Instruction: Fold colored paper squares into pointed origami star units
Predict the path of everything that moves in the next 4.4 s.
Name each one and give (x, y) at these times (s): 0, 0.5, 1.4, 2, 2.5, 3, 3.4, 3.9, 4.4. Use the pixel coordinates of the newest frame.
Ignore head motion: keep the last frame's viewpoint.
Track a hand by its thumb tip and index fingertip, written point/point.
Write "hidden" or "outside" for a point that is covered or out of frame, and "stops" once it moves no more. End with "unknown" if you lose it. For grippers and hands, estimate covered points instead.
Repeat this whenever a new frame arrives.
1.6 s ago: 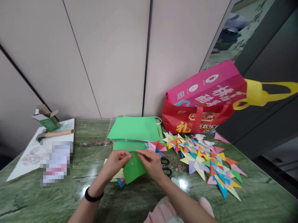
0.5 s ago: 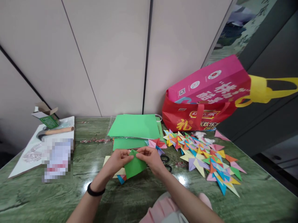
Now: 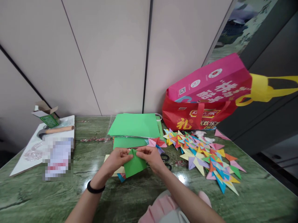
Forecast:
green origami paper: (134, 164) (134, 165) (138, 171) (137, 169) (133, 167) (132, 162) (132, 162) (133, 160) (136, 143)
right hand: (136, 154)/(137, 152) (136, 154)/(137, 152) (135, 155)/(139, 159) (135, 153)/(136, 157) (136, 155)/(137, 157) (137, 151)/(138, 154) (137, 153)/(138, 151) stops

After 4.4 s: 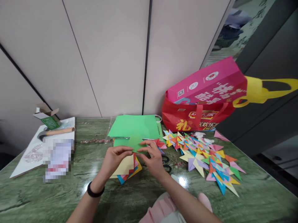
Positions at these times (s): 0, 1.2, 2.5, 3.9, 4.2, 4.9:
green origami paper: (136, 144) (140, 140) (142, 141) (142, 143) stops
right hand: (138, 153)/(137, 152) (139, 150)/(141, 151) (140, 149)/(144, 149) (140, 150)/(148, 142) (141, 149)/(146, 142) (140, 150)/(145, 140)

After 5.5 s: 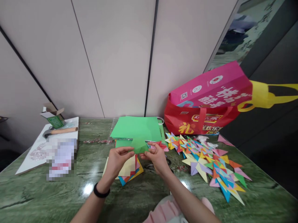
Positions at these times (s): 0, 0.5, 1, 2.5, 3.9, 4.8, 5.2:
green origami paper: (140, 146) (137, 151) (142, 158) (136, 165) (139, 166) (141, 165) (141, 165)
left hand: (136, 153)/(134, 149) (131, 156)/(131, 154) (139, 158)/(136, 154) (139, 156)/(136, 155) (139, 152)/(137, 157) (140, 158)/(138, 157) (141, 158)/(138, 156)
right hand: (144, 151)/(148, 144) (147, 146)/(150, 143) (142, 152)/(144, 148) (139, 156)/(136, 151) (137, 158)/(138, 158) (139, 155)/(140, 158) (139, 156)/(139, 158)

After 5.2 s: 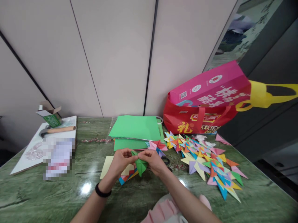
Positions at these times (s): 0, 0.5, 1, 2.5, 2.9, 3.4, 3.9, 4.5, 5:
green origami paper: (140, 164) (140, 161) (140, 160) (141, 162) (141, 165) (132, 165) (135, 161) (136, 165) (138, 166)
left hand: (140, 157)/(137, 155) (138, 154)/(135, 154) (137, 152)/(134, 154) (139, 155)/(136, 158) (139, 155)/(136, 159) (134, 154)/(130, 157) (139, 154)/(135, 157) (140, 156)/(137, 160) (142, 158)/(138, 161)
right hand: (138, 155)/(138, 157) (137, 159)/(135, 152) (137, 159)/(136, 153) (138, 160)/(137, 158) (139, 157)/(139, 159) (141, 152)/(141, 152) (138, 154)/(139, 152) (140, 152)/(140, 154) (141, 150)/(142, 154)

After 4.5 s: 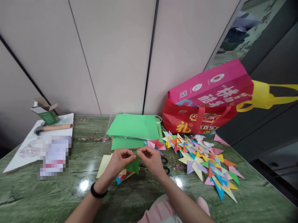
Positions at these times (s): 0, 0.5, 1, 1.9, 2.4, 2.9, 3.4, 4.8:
green origami paper: (134, 165) (135, 166) (134, 158) (133, 154) (134, 151) (134, 153) (135, 155) (134, 159)
left hand: (138, 156)/(134, 160) (139, 158)/(135, 162) (137, 153)/(133, 154) (134, 152)/(130, 156) (134, 153)/(134, 156) (134, 151)/(133, 153) (133, 152)/(133, 150) (135, 151)/(133, 154)
right hand: (138, 152)/(138, 154) (138, 150)/(139, 154) (138, 152)/(136, 151) (138, 151)/(140, 145) (136, 152)/(139, 150) (138, 150)/(140, 151) (136, 154)/(138, 155) (135, 157)/(136, 152)

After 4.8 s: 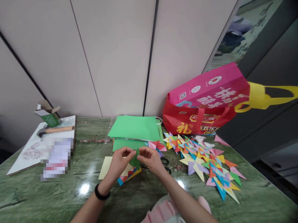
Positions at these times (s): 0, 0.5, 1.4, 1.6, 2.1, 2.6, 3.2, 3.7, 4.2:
green origami paper: (136, 160) (137, 152) (137, 151) (137, 150) (137, 151) (136, 163) (135, 160) (136, 162) (134, 165)
left hand: (137, 152)/(135, 155) (135, 154)/(137, 156) (135, 156)/(138, 155) (135, 158)/(139, 154) (137, 155)/(141, 155) (139, 157)/(137, 155) (137, 155)/(136, 154) (138, 156)/(137, 153) (139, 157)/(136, 154)
right hand: (137, 157)/(138, 153) (138, 154)/(138, 151) (139, 153)/(138, 149) (140, 152)/(139, 150) (140, 152)/(140, 150) (138, 155)/(140, 155) stops

